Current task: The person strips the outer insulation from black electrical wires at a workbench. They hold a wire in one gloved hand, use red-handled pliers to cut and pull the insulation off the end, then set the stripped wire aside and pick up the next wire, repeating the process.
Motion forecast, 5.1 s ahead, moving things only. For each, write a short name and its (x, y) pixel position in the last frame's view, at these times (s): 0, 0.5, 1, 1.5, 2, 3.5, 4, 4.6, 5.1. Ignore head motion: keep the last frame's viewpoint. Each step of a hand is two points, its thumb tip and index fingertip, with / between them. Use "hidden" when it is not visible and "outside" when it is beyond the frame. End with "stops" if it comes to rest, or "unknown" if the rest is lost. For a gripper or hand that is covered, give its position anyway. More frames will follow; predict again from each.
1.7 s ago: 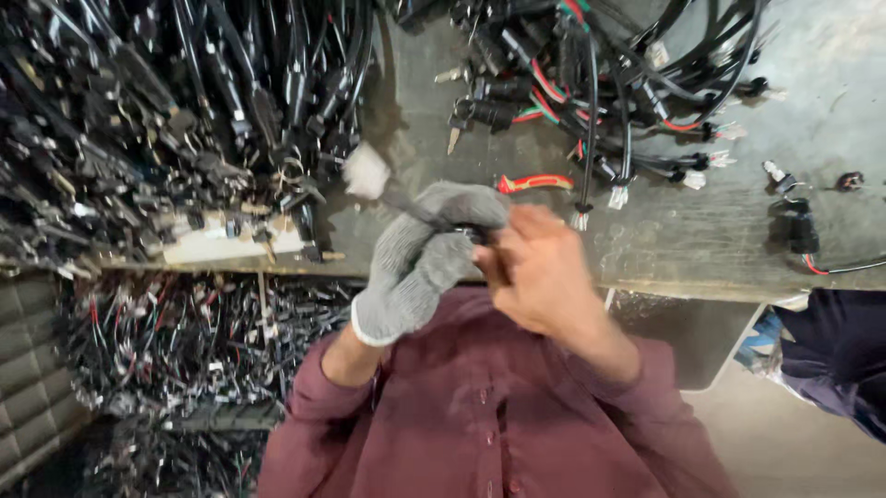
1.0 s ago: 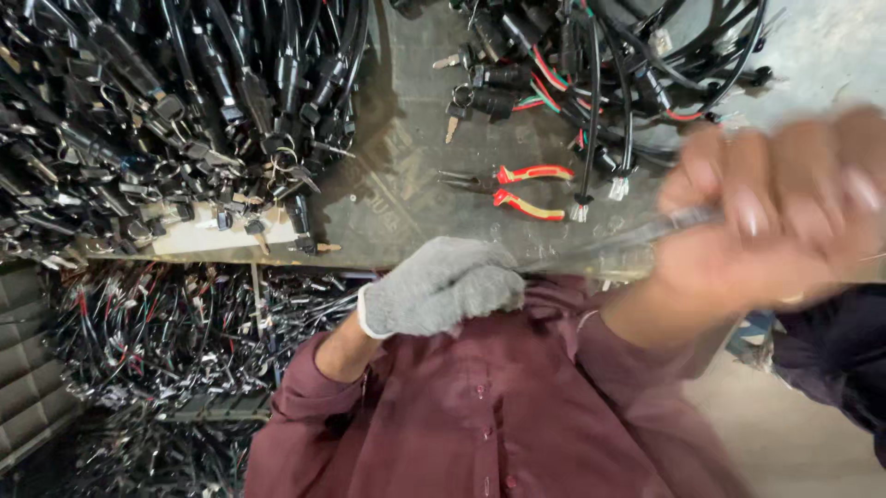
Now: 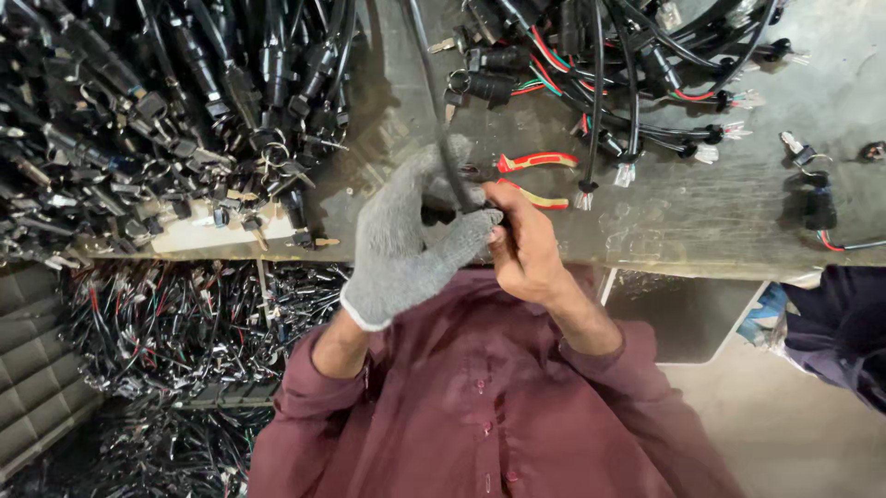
red and yellow pliers: (509, 172) (509, 172) (509, 172) (509, 172) (509, 172) (498, 245) (498, 252) (501, 267) (488, 233)
black cable with key switch: (454, 173) (406, 185) (444, 193) (415, 258) (422, 149) (484, 203) (485, 203) (518, 249) (495, 183)
left hand: (482, 237)/(445, 180) (465, 226)/(429, 172) (500, 252)/(492, 218) (491, 271)/(498, 248) (452, 211)/(457, 178) (461, 277)/(444, 217) (439, 266)/(441, 218) (477, 317)/(485, 240) (461, 245)/(441, 176)
right hand: (490, 228)/(488, 197) (481, 240)/(484, 202) (498, 238)/(480, 231) (494, 267)/(467, 262) (479, 237)/(517, 172) (495, 255)/(497, 227) (479, 256)/(507, 236) (463, 267)/(477, 228) (474, 234)/(491, 213)

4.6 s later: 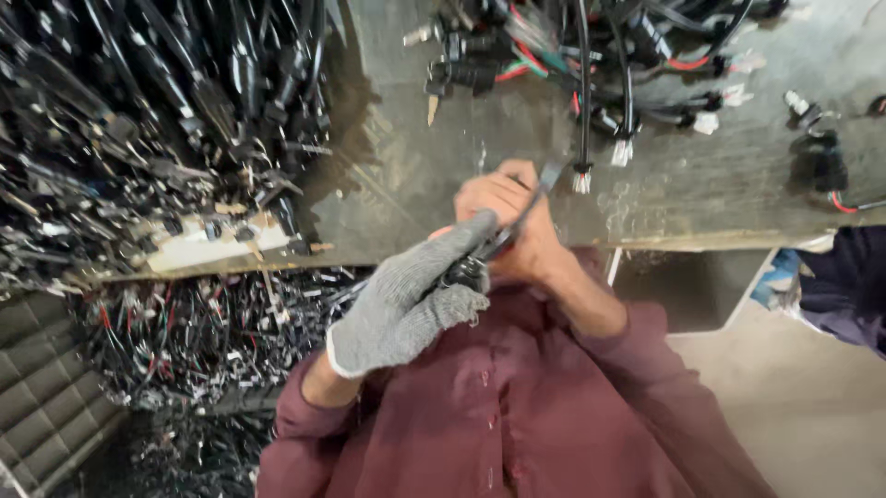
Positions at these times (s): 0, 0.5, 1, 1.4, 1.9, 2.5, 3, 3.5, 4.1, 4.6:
red and yellow pliers: (501, 243) (487, 209) (488, 145) stops
black cable with key switch: (515, 224) (487, 157) hidden hidden hidden hidden hidden hidden hidden hidden
black cable with key switch: (584, 58) (584, 58) (604, 45) (546, 153) (409, 318) (430, 253) (571, 270) (406, 215) (396, 219) (430, 165)
left hand: (478, 295)/(480, 217) (458, 224)/(431, 154) (208, 126)/(24, 69) (495, 239)/(492, 210) (470, 220)/(491, 195) (493, 290)/(509, 255) (512, 265)/(510, 242) (454, 202)/(441, 174) (462, 227)/(429, 139) (482, 233)/(492, 183)
right hand: (465, 246)/(476, 205) (475, 210)/(490, 188) outside (531, 187)/(548, 164) (420, 342)/(410, 337) (533, 251)/(523, 189) (865, 242)/(778, 203) (497, 205)/(489, 168) (498, 218)/(480, 184) (496, 216)/(472, 203)

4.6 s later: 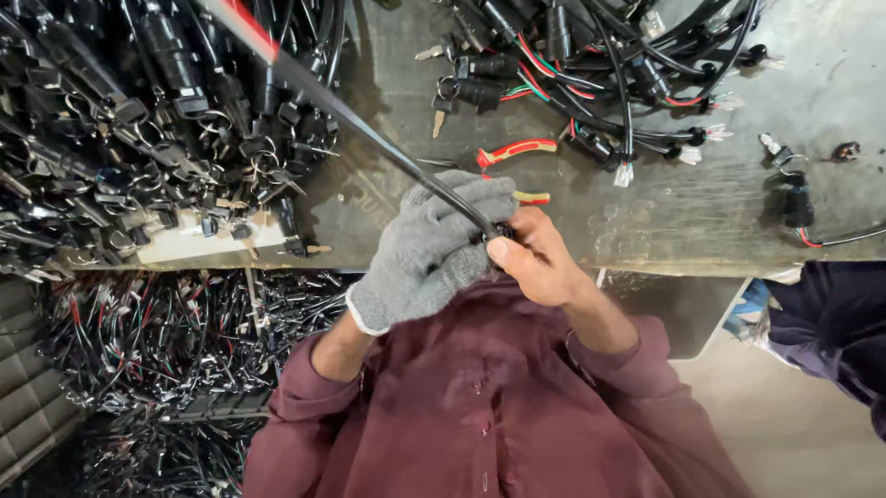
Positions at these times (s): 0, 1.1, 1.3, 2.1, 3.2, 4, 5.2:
red and yellow pliers: (487, 163) (485, 181) (545, 167) (503, 227) (513, 244) (507, 171) (507, 171)
black cable with key switch: (436, 187) (452, 149) (495, 171) (496, 191) (532, 211) hidden hidden
left hand: (481, 254)/(493, 207) (444, 212)/(444, 187) (457, 238)/(466, 215) (480, 268)/(462, 196) (482, 298)/(492, 218) (413, 185)/(366, 132) (432, 209)/(449, 181)
right hand: (492, 239)/(469, 225) (477, 200)/(504, 159) (527, 205)/(521, 168) (489, 232)/(501, 203) (483, 246)/(489, 223) outside (473, 235)/(463, 220)

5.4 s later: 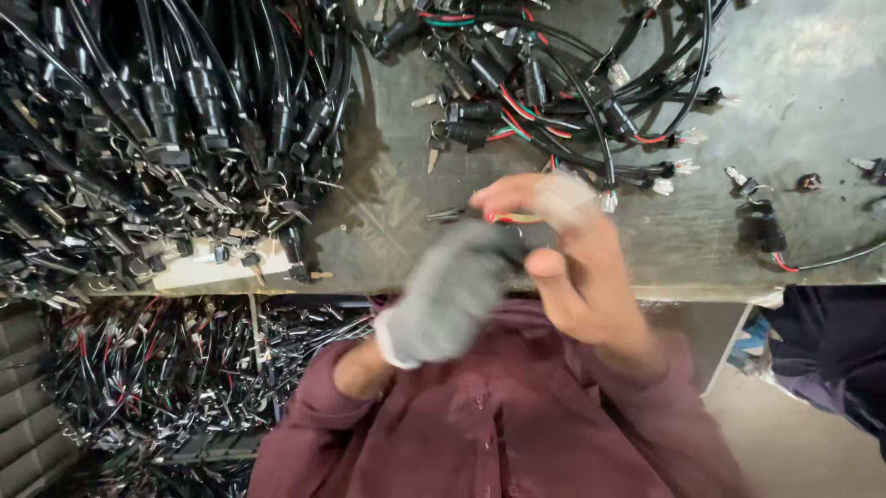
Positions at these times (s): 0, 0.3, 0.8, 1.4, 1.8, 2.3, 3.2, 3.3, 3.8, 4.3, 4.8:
red and yellow pliers: (490, 214) (490, 214) (490, 214) (490, 214) (490, 214) (490, 214) (490, 214) (492, 210) (494, 248) stops
black cable with key switch: (512, 242) (591, 303) (410, 210) (401, 240) (426, 206) (461, 190) (419, 173) (448, 175) (500, 217) (478, 207) (492, 205)
left hand: (497, 272)/(510, 254) (559, 332)/(569, 312) (446, 225)/(452, 198) (454, 253)/(460, 213) (458, 258)/(450, 215) (486, 270)/(492, 217) (430, 218)/(437, 193) (444, 227)/(447, 206) (448, 292)/(437, 251) (469, 275)/(445, 216) (439, 269)/(440, 219)
right hand: (528, 250)/(518, 236) (792, 209)/(704, 298) (461, 261)/(461, 232) (499, 255)/(477, 219) (483, 244)/(473, 219) (485, 249)/(467, 236) (477, 237)/(499, 181) (478, 229)/(502, 188) (467, 244)/(487, 224) (476, 260)/(488, 230) (479, 263)/(497, 241)

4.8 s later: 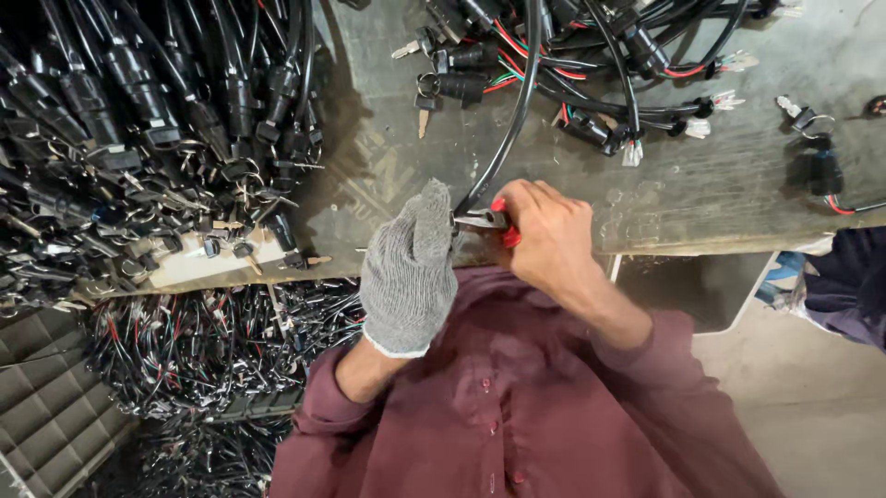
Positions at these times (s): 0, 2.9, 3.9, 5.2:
red and yellow pliers: (498, 221) (486, 152) stops
black cable with key switch: hidden hidden (540, 179) (566, 386)
left hand: (440, 245)/(435, 192) (435, 202)/(431, 173) (498, 266)/(507, 231) (546, 406)/(546, 381)
right hand: (484, 233)/(502, 208) (617, 12)/outside (550, 178)/(518, 188) (857, 417)/(716, 437)

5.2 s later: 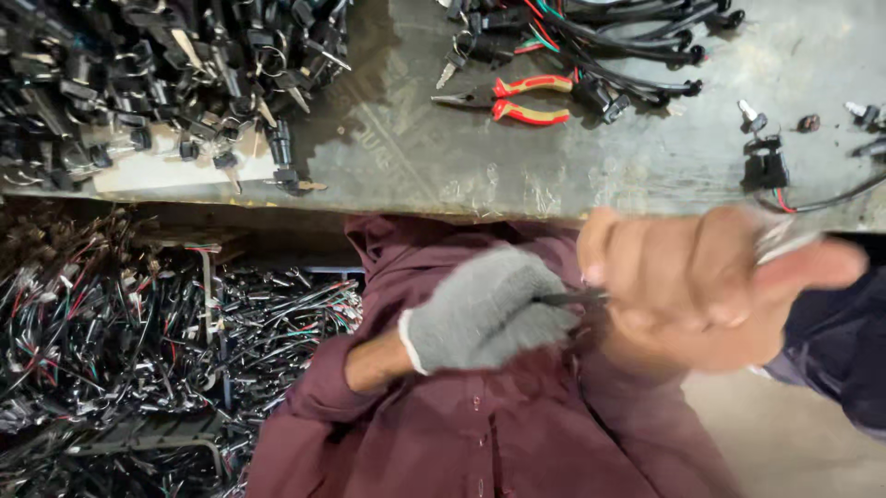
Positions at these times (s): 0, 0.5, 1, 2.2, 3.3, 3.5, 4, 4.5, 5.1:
red and yellow pliers: (501, 100) (501, 100) (501, 100) (501, 100) (530, 143) (518, 172) (508, 173) (516, 192) (516, 184)
black cable with key switch: (581, 296) (419, 191) (414, 210) (397, 249) (509, 133) (519, 137) (496, 132) (524, 148) (557, 164)
left hand: (554, 332)/(555, 304) (472, 211)/(472, 184) (481, 223)/(449, 154) (462, 240)/(468, 212) (511, 201)/(489, 127) (502, 204)/(473, 123) (496, 196)/(468, 131) (464, 201)/(468, 149) (511, 242)/(518, 159)
right hand: (872, 261)/(743, 312) (492, 225)/(485, 192) (510, 223)/(498, 184) (458, 263)/(426, 251) (502, 166)/(511, 145) (483, 171)/(510, 150) (503, 196)/(506, 164) (501, 208)/(522, 183) (484, 198)/(506, 175)

